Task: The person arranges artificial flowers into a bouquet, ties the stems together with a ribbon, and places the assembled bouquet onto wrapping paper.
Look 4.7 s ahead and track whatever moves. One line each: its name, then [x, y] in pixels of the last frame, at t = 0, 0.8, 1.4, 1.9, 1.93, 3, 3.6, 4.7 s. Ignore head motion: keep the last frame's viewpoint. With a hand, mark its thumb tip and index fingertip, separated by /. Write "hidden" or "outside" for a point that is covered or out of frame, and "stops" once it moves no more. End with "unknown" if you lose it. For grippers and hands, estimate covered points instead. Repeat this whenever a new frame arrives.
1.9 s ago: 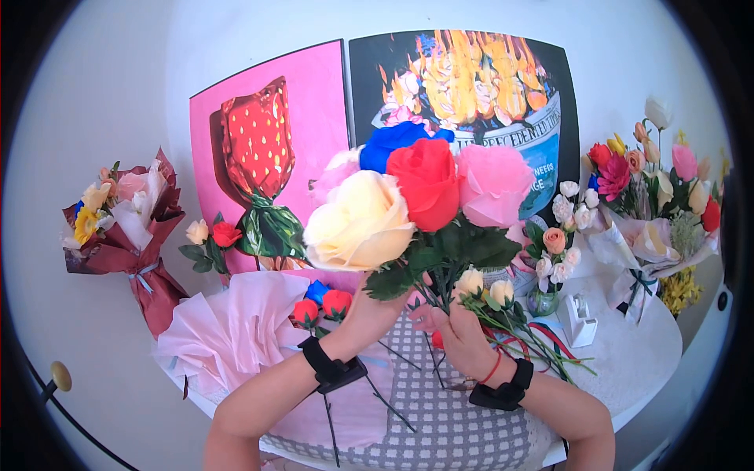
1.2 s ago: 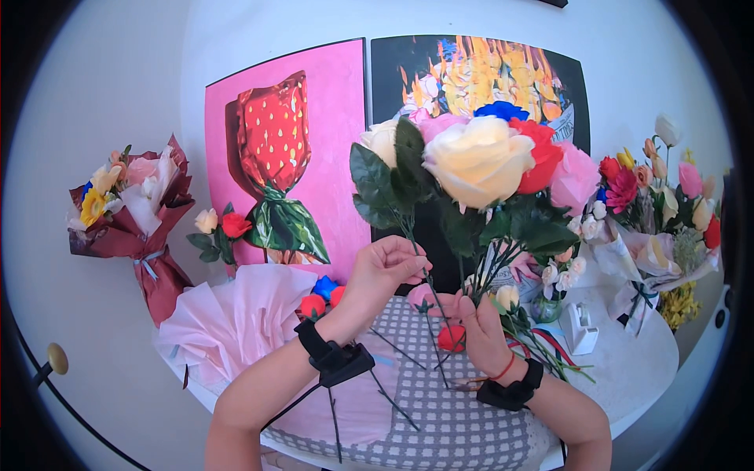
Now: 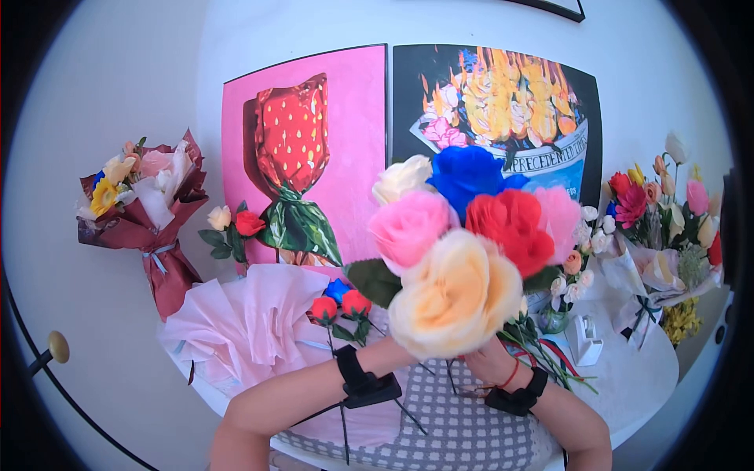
bouquet of mixed artificial roses: [469, 250] [480, 249] [508, 197] [479, 207] [477, 209] [494, 225] [515, 213] [526, 205]
cream rose with leaves: [403, 180] [411, 190] [454, 148] [425, 175] [424, 177] hidden [456, 155] hidden
red rose with leaves: [356, 304] [356, 304] [362, 302] [414, 300] [415, 309] [409, 179] [409, 177] [458, 153]
left hand: [464, 336]/[468, 294] [472, 340]/[474, 304] [354, 341]/[363, 334] [382, 314]/[393, 313] [385, 311]/[398, 311] [447, 285]/[451, 277] [449, 284]/[456, 279] [415, 308]/[418, 301]
right hand: [454, 335]/[445, 337] [458, 334]/[446, 331] [481, 297]/[481, 319] [470, 303]/[471, 327] [469, 304]/[471, 327] [467, 309]/[457, 328] [477, 304]/[454, 317] [478, 301]/[476, 328]

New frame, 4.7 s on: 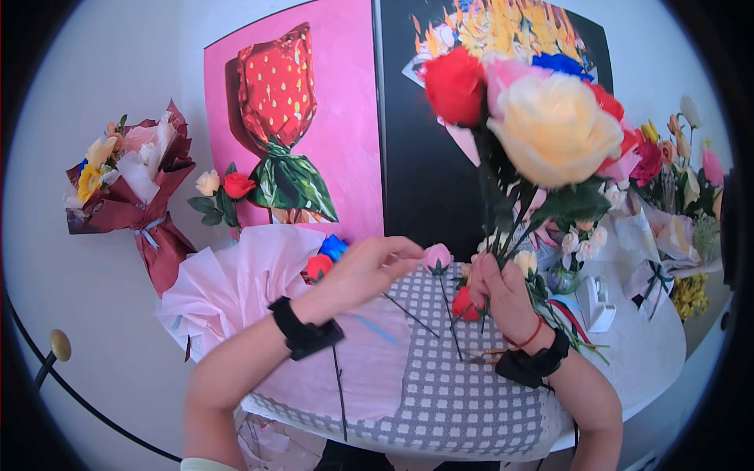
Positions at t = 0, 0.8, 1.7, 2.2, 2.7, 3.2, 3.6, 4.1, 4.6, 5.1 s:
bouquet of mixed artificial roses: [536, 147] [495, 155] [474, 160] [487, 156] [439, 173] [420, 164] [338, 148] [326, 136] [368, 146] [397, 202]
red rose with leaves: [455, 87] [436, 111] hidden hidden hidden hidden [284, 143] [278, 135] [296, 159] [309, 177]
red rose with bare stem: [319, 267] [333, 221] [396, 141] [403, 134] [358, 172] [348, 163] [380, 120] [384, 254] hidden hidden
left hand: [413, 264]/[417, 256] [358, 260]/[370, 255] [434, 250]/[453, 226] [422, 250]/[437, 228] [471, 253]/[479, 246] [459, 225]/[471, 253] [387, 193]/[397, 221] [352, 171]/[359, 200] [395, 199]/[385, 218] [367, 249]/[370, 254]
right hand: [484, 255]/[483, 287] [476, 256]/[479, 287] [473, 259]/[473, 292] [482, 254]/[482, 301] [458, 275]/[467, 307] [444, 296]/[439, 290] [448, 286]/[435, 277] [438, 302]/[439, 301] [449, 329]/[462, 326] [456, 296]/[462, 302]

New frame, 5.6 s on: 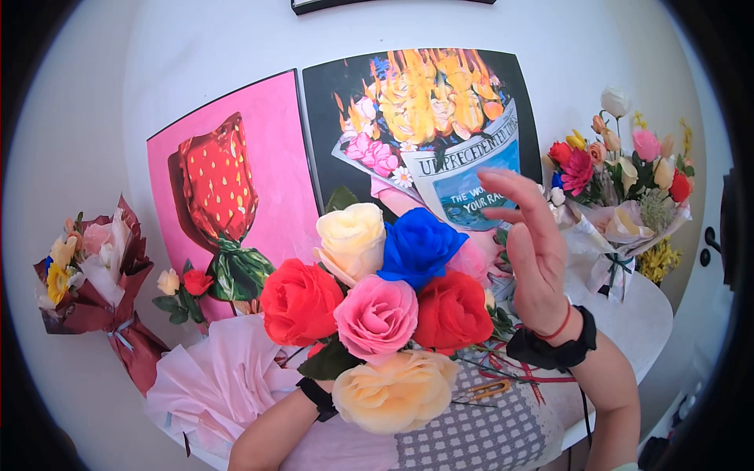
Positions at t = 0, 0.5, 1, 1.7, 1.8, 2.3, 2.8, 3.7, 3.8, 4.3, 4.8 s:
bouquet of mixed artificial roses: [377, 309] [371, 318] [370, 339] [376, 322] [375, 322] [337, 286] [322, 277] [308, 269] [304, 268] [336, 300] [336, 295]
cream rose with leaves: [351, 241] [346, 248] [363, 271] [366, 246] [366, 245] [316, 207] [291, 199] [273, 195] [272, 197] [303, 235] [307, 231]
red rose with leaves: [300, 303] [300, 308] [306, 318] [314, 300] [311, 303] [256, 268] [232, 260] [224, 244] [223, 245] [248, 288] [250, 287]
cream rose with leaves: [481, 302] [481, 302] [481, 302] [481, 302] [481, 302] [481, 302] [481, 302] [503, 187] [493, 185] [428, 201] [408, 226]
left hand: [313, 321]/[323, 323] [311, 314]/[319, 316] [324, 307]/[329, 308] [322, 304]/[324, 304] [322, 302]/[324, 302] [349, 314]/[348, 314] [377, 305]/[372, 316] [363, 292]/[355, 300] [363, 293]/[354, 301] [358, 320]/[356, 316] [369, 327]/[370, 329]
right hand: [497, 229]/[488, 195] [446, 281]/[436, 271] [454, 269]/[409, 237] [401, 406]/[375, 331] [404, 391]/[379, 334] [451, 287]/[451, 265] [512, 342]/[513, 341] [510, 259]/[513, 263] [487, 260]/[491, 261] [400, 287]/[405, 273] [391, 323]/[391, 295]

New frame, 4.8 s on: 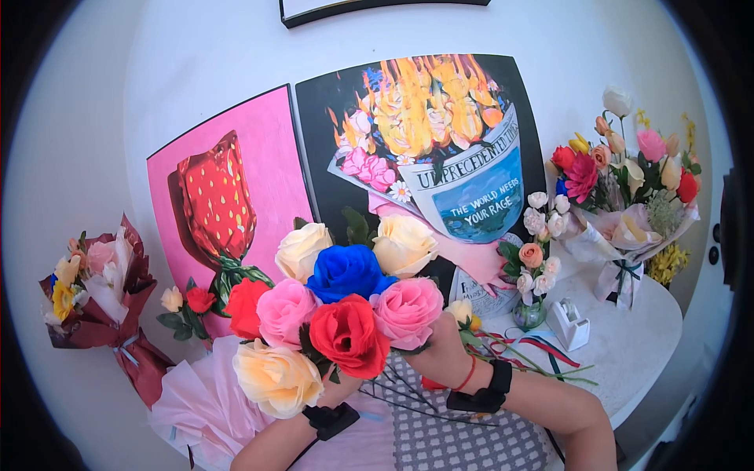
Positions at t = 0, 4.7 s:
bouquet of mixed artificial roses: [332, 316] [253, 276]
cream rose with leaves: [304, 251] [183, 196]
cream rose with leaves: [404, 245] [348, 168]
cream rose with leaves: [459, 311] [250, 159]
left hand: [369, 345]/[370, 348] [304, 307]/[312, 312]
right hand: [386, 346]/[385, 318] [437, 249]/[425, 232]

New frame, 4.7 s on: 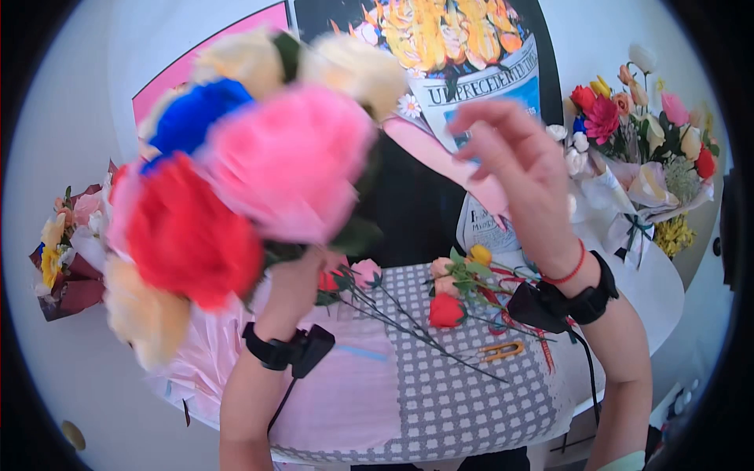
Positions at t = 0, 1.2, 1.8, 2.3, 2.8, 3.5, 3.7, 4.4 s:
bouquet of mixed artificial roses: [242, 194] [137, 230] [164, 214] [169, 212] [244, 203] [326, 257] [333, 246] [315, 222]
cream rose with leaves: [163, 112] hidden hidden hidden [184, 151] [273, 196] [281, 183] [233, 180]
red rose with leaves: hidden hidden hidden hidden [155, 202] [221, 243] [222, 230] [203, 240]
red rose with bare stem: [331, 279] [305, 258] [293, 290] [354, 255] [382, 52] [395, 89] [411, 112] [357, 115]
cream rose with leaves: [353, 73] [121, 139] [176, 119] [188, 94] [326, 110] [434, 190] [453, 199] [428, 152]
cream rose with leaves: [242, 65] hidden hidden hidden [242, 108] [358, 167] [372, 162] [293, 146]
left hand: [300, 228]/[310, 233] [176, 204]/[200, 186] [219, 201]/[243, 184] [241, 198]/[270, 188] [321, 230]/[342, 232] [358, 246]/[359, 236] [362, 249]/[360, 236] [359, 264]/[360, 245]
right hand: [469, 145]/[452, 128] [404, 329]/[418, 336] [425, 318]/[418, 310] [446, 299]/[451, 297] [408, 202]/[397, 217] [384, 253]/[374, 240] [393, 253]/[385, 246] [391, 254]/[380, 243]

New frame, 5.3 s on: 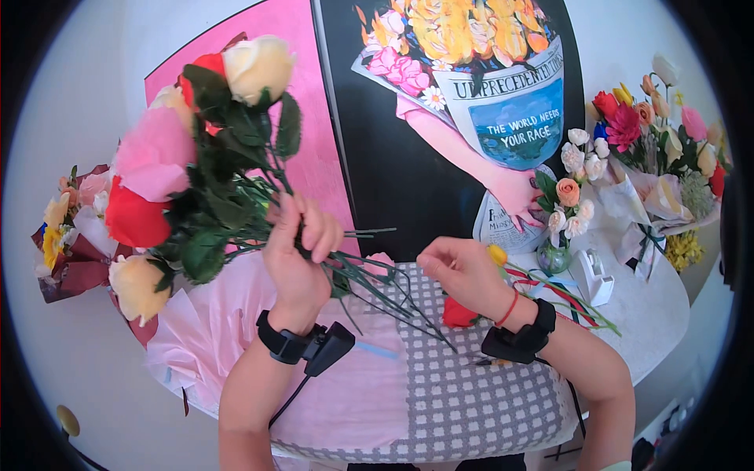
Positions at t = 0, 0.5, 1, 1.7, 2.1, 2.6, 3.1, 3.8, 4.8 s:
bouquet of mixed artificial roses: [210, 183] [188, 193] [192, 183] [190, 179] [198, 177] [209, 173] [196, 182] hidden [218, 176]
red rose with bare stem: [206, 73] [172, 105] [188, 92] [187, 94] [199, 92] [214, 89] [186, 112] hidden hidden
cream rose with leaves: [259, 68] [211, 85] [229, 79] [229, 81] [242, 82] [258, 83] [231, 93] hidden [261, 94]
cream rose with leaves: [172, 106] [151, 143] [164, 125] [166, 126] [178, 120] [192, 114] [177, 131] hidden [207, 120]
left hand: [282, 192]/[302, 214] [248, 196]/[271, 212] stops
right hand: [421, 262]/[424, 262] [409, 282]/[399, 282] [429, 282]/[409, 277] [434, 293]/[421, 309] [432, 314]/[425, 321] [446, 327]/[427, 321] [435, 306]/[423, 310] [427, 311]/[412, 297] [437, 306]/[425, 293]

